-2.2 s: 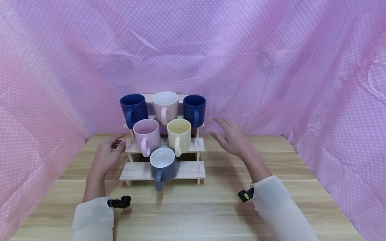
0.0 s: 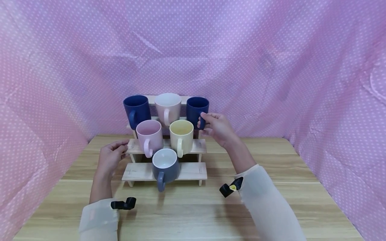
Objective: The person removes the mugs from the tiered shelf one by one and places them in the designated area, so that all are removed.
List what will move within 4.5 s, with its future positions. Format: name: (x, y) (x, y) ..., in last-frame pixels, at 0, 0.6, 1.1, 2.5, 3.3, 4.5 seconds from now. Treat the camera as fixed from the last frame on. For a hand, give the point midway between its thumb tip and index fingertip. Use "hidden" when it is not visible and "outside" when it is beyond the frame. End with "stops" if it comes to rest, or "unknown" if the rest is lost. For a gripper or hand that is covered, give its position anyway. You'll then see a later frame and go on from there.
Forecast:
small dark navy mug: (197, 111) (202, 115) (221, 114) (260, 132) (262, 136) (263, 136)
right hand: (199, 117) (210, 120) (228, 121) (264, 138) (268, 141) (271, 127)

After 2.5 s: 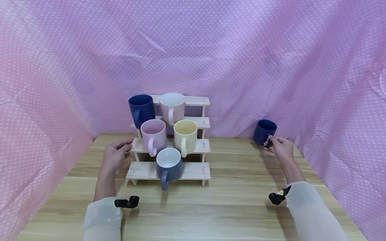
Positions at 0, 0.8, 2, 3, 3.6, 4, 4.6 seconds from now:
right hand: (268, 139) (272, 142) (276, 128) (230, 113) (200, 116) (183, 118) (168, 125)

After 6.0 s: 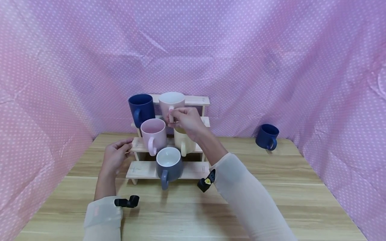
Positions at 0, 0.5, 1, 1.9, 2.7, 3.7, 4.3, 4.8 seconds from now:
pale pink mug with white interior: (172, 107) (168, 105) (178, 95) (215, 87) (241, 100) (247, 129) (250, 133) (251, 133)
right hand: (166, 115) (168, 112) (178, 105) (217, 98) (242, 113) (251, 136) (253, 140) (254, 139)

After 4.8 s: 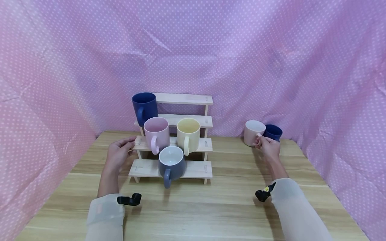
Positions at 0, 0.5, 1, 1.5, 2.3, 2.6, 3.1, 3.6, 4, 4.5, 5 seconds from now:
right hand: (257, 139) (256, 140) (256, 140) (260, 134) (223, 111) (206, 108) (181, 108) (156, 113) (141, 117) (135, 117) (135, 117)

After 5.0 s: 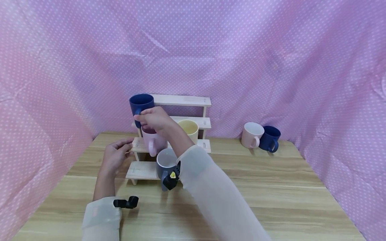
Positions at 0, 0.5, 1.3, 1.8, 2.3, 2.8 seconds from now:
large navy blue mug: (142, 109) (142, 109) (142, 109) (133, 105) (140, 98) (159, 88)
right hand: (132, 119) (131, 116) (132, 115) (132, 114) (138, 108) (159, 99)

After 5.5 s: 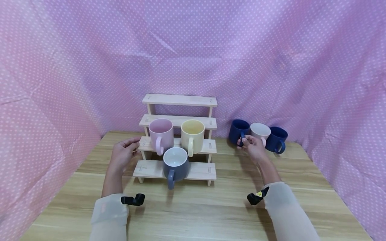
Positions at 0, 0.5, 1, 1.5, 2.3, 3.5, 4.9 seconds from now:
right hand: (241, 140) (241, 141) (241, 144) (242, 146) (242, 146) (235, 140) (196, 153)

